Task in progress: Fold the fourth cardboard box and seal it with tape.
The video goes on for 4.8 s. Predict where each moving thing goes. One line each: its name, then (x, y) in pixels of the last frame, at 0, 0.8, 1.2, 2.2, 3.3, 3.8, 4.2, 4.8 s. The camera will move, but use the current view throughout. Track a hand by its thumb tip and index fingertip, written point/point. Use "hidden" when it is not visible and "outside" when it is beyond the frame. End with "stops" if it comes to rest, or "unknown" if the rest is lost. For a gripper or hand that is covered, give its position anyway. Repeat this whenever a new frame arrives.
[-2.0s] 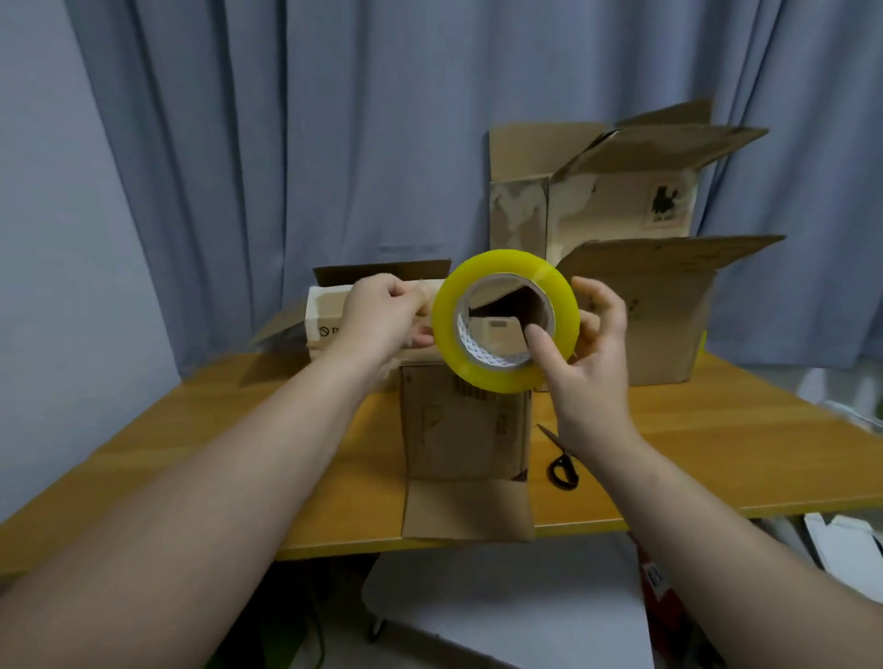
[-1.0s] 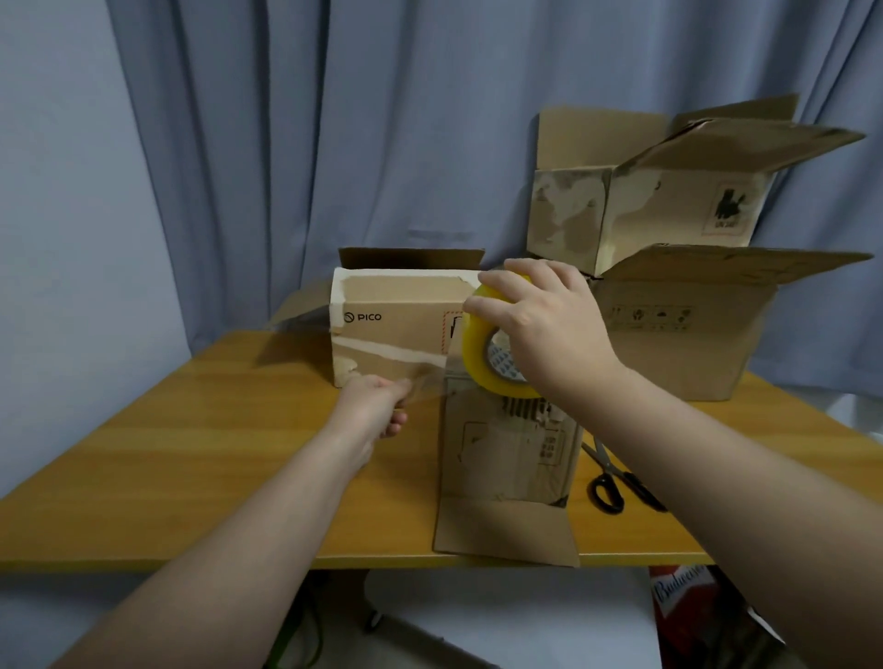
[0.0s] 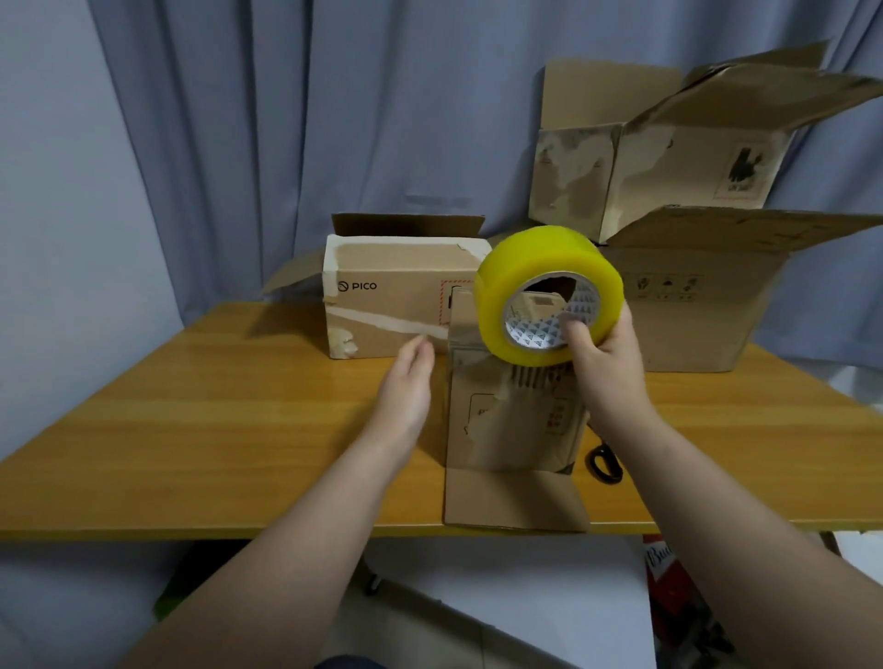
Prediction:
yellow tape roll: (548, 297) (488, 292) (483, 291) (599, 369) (584, 386) (608, 426) (551, 437) (373, 420)
small brown cardboard box: (516, 407) (461, 398) (465, 397) (468, 379) (477, 380) (484, 380) (512, 349) (462, 361)
left hand: (441, 338)/(429, 337) (412, 388)/(402, 331) (411, 362)/(408, 328) (417, 367)/(412, 338) (454, 359)/(477, 313) (498, 392)/(521, 332) (472, 365)/(496, 316) (384, 364)/(379, 353)
right hand: (563, 310)/(583, 276) (508, 301)/(514, 278) (503, 298)/(507, 282) (615, 337)/(563, 304) (595, 359)/(550, 321) (573, 385)/(546, 357) (533, 396)/(517, 349) (422, 319)/(414, 288)

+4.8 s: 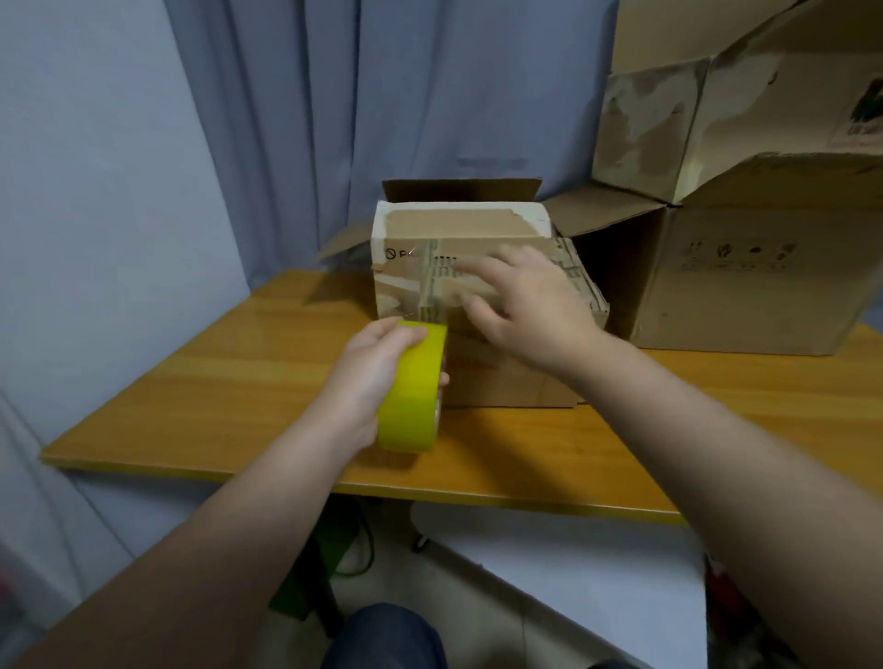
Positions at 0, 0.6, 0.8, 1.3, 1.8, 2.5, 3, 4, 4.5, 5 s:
yellow tape roll: (411, 386) (400, 419) (419, 407) (418, 399) (481, 406) (472, 421) (449, 422) (454, 419) stops
small brown cardboard box: (504, 331) (507, 335) (510, 334) (514, 327) (524, 316) (514, 315) stops
black-handled scissors: (645, 448) (645, 448) (645, 448) (645, 448) (645, 448) (665, 458) (578, 392) (510, 345) (501, 346) (508, 387)
left hand: (423, 331)/(419, 320) (410, 348)/(396, 347) (420, 334)/(405, 336) (421, 335)/(423, 351) (483, 340)/(461, 348) (465, 354)/(487, 370) (450, 345)/(458, 367) (436, 357)/(441, 364) (427, 359)/(428, 364) (416, 360)/(424, 359)
right hand: (462, 285)/(455, 253) (431, 294)/(437, 270) (428, 315)/(444, 269) (436, 293)/(454, 288) (545, 335)/(533, 299) (642, 467)/(664, 426) (551, 416)/(549, 395) (503, 371)/(493, 371) (488, 379)/(477, 364) (484, 410)/(492, 402)

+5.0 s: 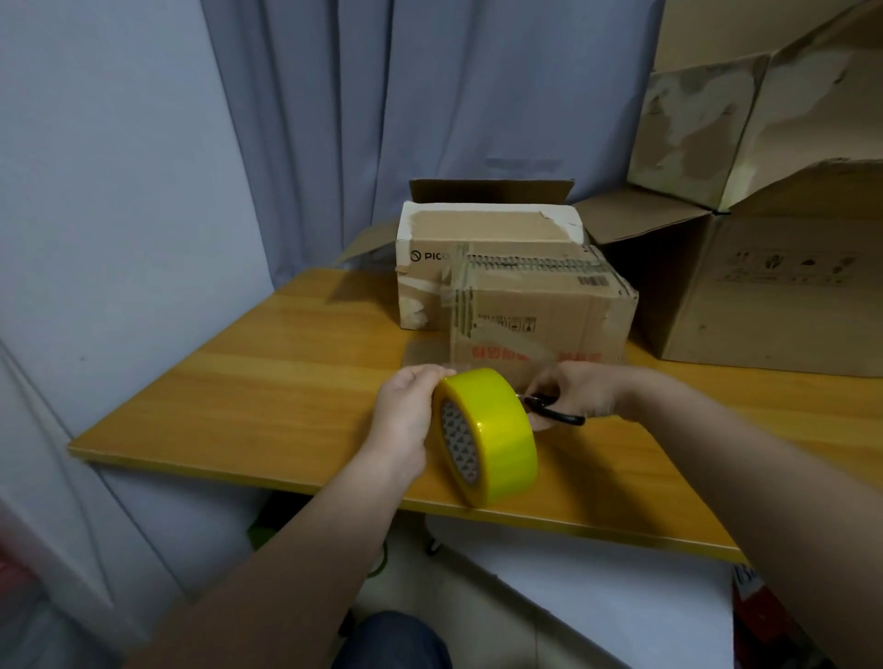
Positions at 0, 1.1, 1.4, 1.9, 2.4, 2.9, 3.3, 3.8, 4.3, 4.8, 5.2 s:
yellow tape roll: (486, 436) (636, 453) (636, 444) (644, 455) (642, 451) (712, 413) (713, 404) stops
small brown cardboard box: (541, 314) (541, 314) (541, 314) (541, 314) (541, 314) (541, 314) (534, 325) (533, 331) (514, 353) (466, 360) (480, 359)
black-handled scissors: (542, 407) (730, 452) (773, 462) stops
left hand: (441, 369)/(450, 369) (630, 408)/(611, 372) (619, 398)/(618, 400) (628, 390)/(630, 410) (626, 391)/(620, 400) (582, 344)/(578, 314) (429, 300)/(483, 243) (450, 317)/(490, 280) (487, 365)/(485, 326) (496, 351)/(501, 308) (522, 342)/(524, 300)
right hand: (512, 426)/(519, 415) (615, 368)/(616, 369) (622, 354)/(619, 349) (640, 385)/(623, 370) (629, 431)/(630, 395) (686, 423)/(680, 384) (503, 287)/(507, 249) (498, 307)/(502, 300) (533, 330)/(515, 320) (533, 349)/(518, 306) (534, 356)/(542, 294)

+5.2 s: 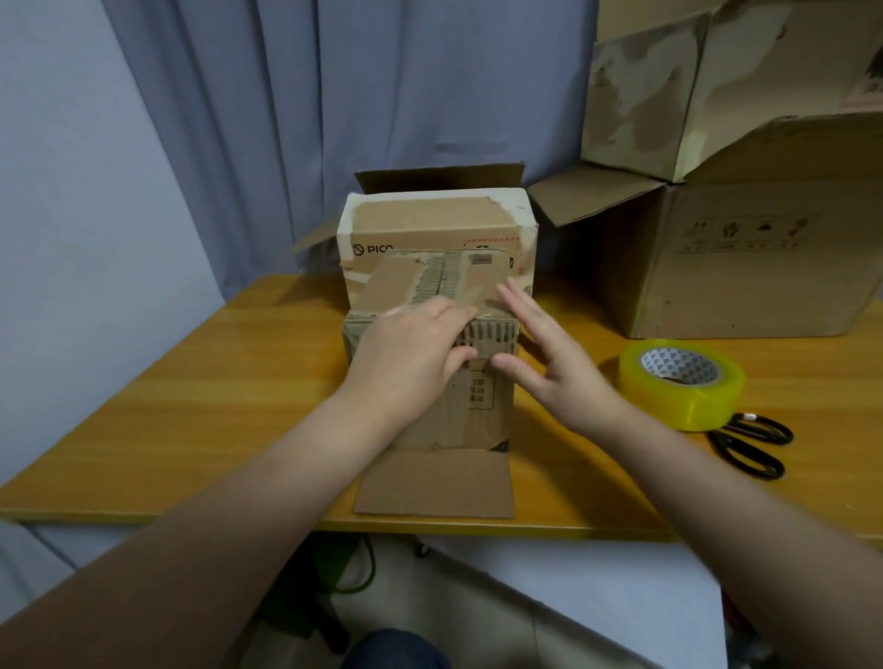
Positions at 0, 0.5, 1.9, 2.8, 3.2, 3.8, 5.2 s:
small brown cardboard box: (439, 361) (448, 362) (461, 359) (457, 363) (461, 370) (408, 378) (523, 357)
left hand: (480, 339)/(479, 294) (495, 331)/(492, 285) (477, 302)/(462, 304) (409, 326)/(419, 301) (405, 344)/(419, 314) (358, 336)/(355, 298) (549, 351)/(508, 320)
right hand: (494, 353)/(497, 286) (521, 377)/(523, 353) (501, 304)/(479, 292) (527, 305)/(508, 294) (529, 298)/(512, 288) (442, 357)/(455, 307) (676, 400)/(684, 358)

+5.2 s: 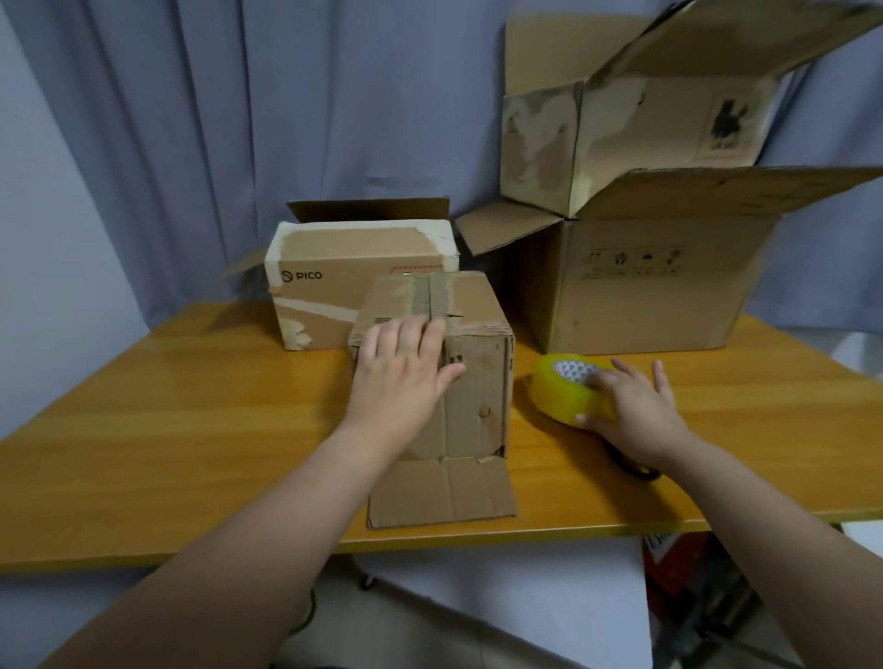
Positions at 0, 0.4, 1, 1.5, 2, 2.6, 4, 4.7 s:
yellow tape roll: (574, 388) (572, 255) (478, 204) (445, 215) (440, 273) (427, 272) (413, 285) (419, 281)
left hand: (456, 368)/(422, 342) (518, 228)/(494, 201) (359, 157)/(360, 185) (309, 227)/(318, 238) (302, 312)/(319, 317) (306, 328)/(320, 325) (341, 375)/(345, 351) (368, 361)/(360, 321)
right hand: (576, 409)/(583, 371) (576, 305)/(582, 260) (526, 196)/(556, 159) (454, 166)/(437, 115) (406, 258)/(387, 181) (441, 201)/(439, 178) (434, 222)/(435, 201) (445, 217)/(442, 202)

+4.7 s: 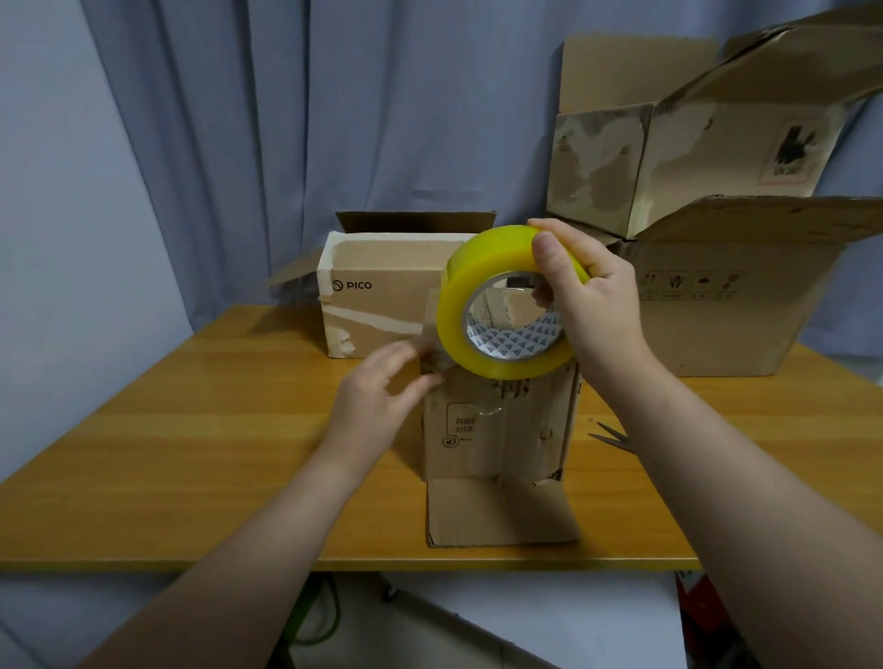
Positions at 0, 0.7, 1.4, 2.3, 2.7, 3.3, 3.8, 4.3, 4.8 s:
yellow tape roll: (509, 303) (615, 302) (707, 366) (650, 444) (524, 496) (450, 468) (433, 449) (449, 456) (437, 469)
small brown cardboard box: (499, 411) (507, 395) (513, 395) (502, 390) (449, 385) (537, 373) (516, 369) stops
left hand: (436, 378)/(429, 337) (444, 374)/(447, 350) (467, 384)/(479, 346) (559, 378)/(588, 329) (429, 400)/(436, 360) (410, 388)/(407, 392) (447, 382)/(434, 407) (451, 382)/(423, 404) (451, 386)/(426, 396)
right hand: (538, 241)/(529, 224) (606, 247)/(593, 216) (653, 343)/(624, 302) (580, 419)/(576, 371) (497, 471)/(486, 383) (431, 411)/(446, 377) (439, 356)/(429, 321) (441, 353)/(436, 312) (441, 361)/(446, 310)

